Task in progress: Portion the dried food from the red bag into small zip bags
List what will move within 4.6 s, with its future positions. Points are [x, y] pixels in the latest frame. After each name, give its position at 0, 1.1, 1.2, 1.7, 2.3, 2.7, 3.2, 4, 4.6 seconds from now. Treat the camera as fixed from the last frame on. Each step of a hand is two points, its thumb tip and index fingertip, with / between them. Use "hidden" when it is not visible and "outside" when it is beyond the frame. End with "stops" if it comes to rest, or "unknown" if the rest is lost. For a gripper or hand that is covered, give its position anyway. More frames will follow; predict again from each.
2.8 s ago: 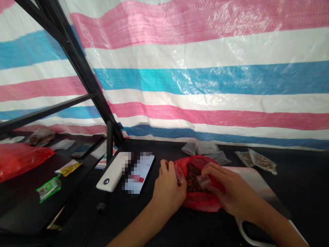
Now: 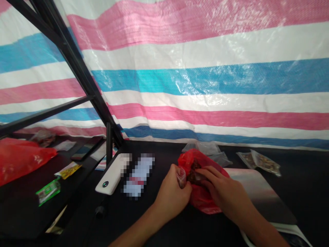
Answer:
small clear plastic scoop cup: [199, 176] [197, 173] [204, 167] [198, 176] hidden hidden hidden hidden [194, 173]
small clear zip bag of dried food: [181, 177] [185, 181] [183, 179] [175, 171] [193, 183] [202, 172] [208, 169] [190, 177] [168, 162]
red plastic bag of dried food: [203, 182] [203, 182] [203, 182] [203, 182] [203, 182] [203, 182] [198, 180] [193, 183] [193, 183]
left hand: [187, 183]/[184, 177] [188, 180]/[188, 178] [184, 178]/[186, 178] [184, 167]/[181, 168] [204, 223]/[196, 166] [205, 197]/[198, 170] [174, 189]/[185, 160] [194, 183]/[193, 165] [173, 159]/[173, 156]
right hand: [205, 179]/[195, 172] [205, 178]/[195, 169] [209, 173]/[200, 163] [204, 177]/[195, 167] [196, 189]/[191, 177] [205, 178]/[202, 169] [208, 171]/[204, 163] [196, 181]/[190, 171] [200, 178]/[190, 173]

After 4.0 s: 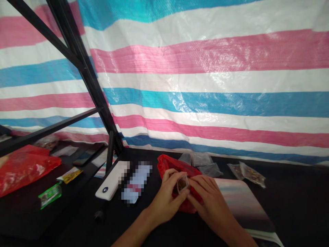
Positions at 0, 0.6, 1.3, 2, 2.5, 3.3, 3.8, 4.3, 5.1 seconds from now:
small clear plastic scoop cup: hidden [187, 182] [186, 175] [188, 174] hidden hidden hidden hidden [184, 184]
small clear zip bag of dried food: [182, 185] [164, 170] [173, 176] [171, 175] [180, 189] [184, 185] [235, 195] [236, 196] [235, 193]
left hand: [186, 191]/[186, 174] [169, 168]/[169, 165] [178, 178]/[176, 168] [174, 175]/[177, 167] [175, 174]/[183, 164] [189, 190]/[188, 172] [191, 211]/[194, 186] [196, 213]/[189, 177] [178, 181]/[182, 173]
right hand: [188, 189]/[183, 180] [192, 187]/[184, 182] [191, 183]/[188, 174] [194, 181]/[188, 172] [184, 191]/[184, 178] [191, 183]/[189, 173] [232, 179]/[219, 174] [233, 172]/[227, 166] [231, 201]/[225, 183]

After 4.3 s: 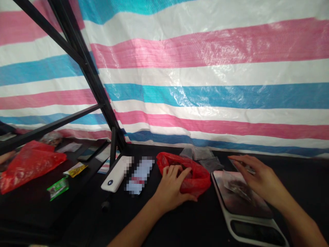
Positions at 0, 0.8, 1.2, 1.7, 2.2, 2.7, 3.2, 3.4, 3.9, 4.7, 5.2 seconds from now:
small clear zip bag of dried food: [236, 187] [236, 184] [206, 177] [190, 186] [189, 186] [190, 186] [193, 185] [195, 186] [255, 166] stops
empty clear zip bag: hidden hidden hidden hidden hidden hidden hidden hidden [212, 165] [211, 164] [188, 162]
left hand: [198, 203]/[191, 169] [180, 173]/[184, 166] [200, 197]/[200, 179] [185, 174]/[188, 180] [189, 176]/[190, 177] [192, 178]/[190, 180] [191, 177]/[189, 179] [192, 179]/[191, 181] [166, 164]/[169, 161] [162, 167]/[164, 162] [184, 176]/[178, 159]
right hand: [234, 164]/[228, 159] [232, 191]/[225, 175] [203, 181]/[200, 174] [197, 177]/[196, 184] [194, 177]/[194, 184] [193, 178]/[193, 180] [193, 177]/[192, 181] [195, 176]/[195, 182] [251, 159]/[253, 158] [215, 161]/[215, 166] [203, 166]/[195, 161]

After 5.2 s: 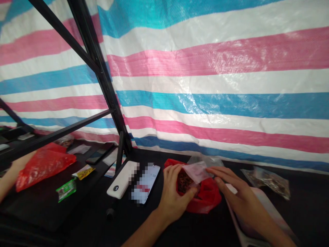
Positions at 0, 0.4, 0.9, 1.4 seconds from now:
small clear plastic scoop cup: [194, 187] [194, 188] [194, 189] [201, 188]
empty clear zip bag: [197, 172] [184, 178] [170, 170] [174, 175]
left hand: [192, 186]/[186, 167] [185, 179]/[186, 169] [174, 170]/[172, 167] [174, 181]/[175, 176]
right hand: [214, 177]/[205, 170] [199, 188]/[190, 181] [201, 192]/[190, 184] [203, 191]/[195, 182]

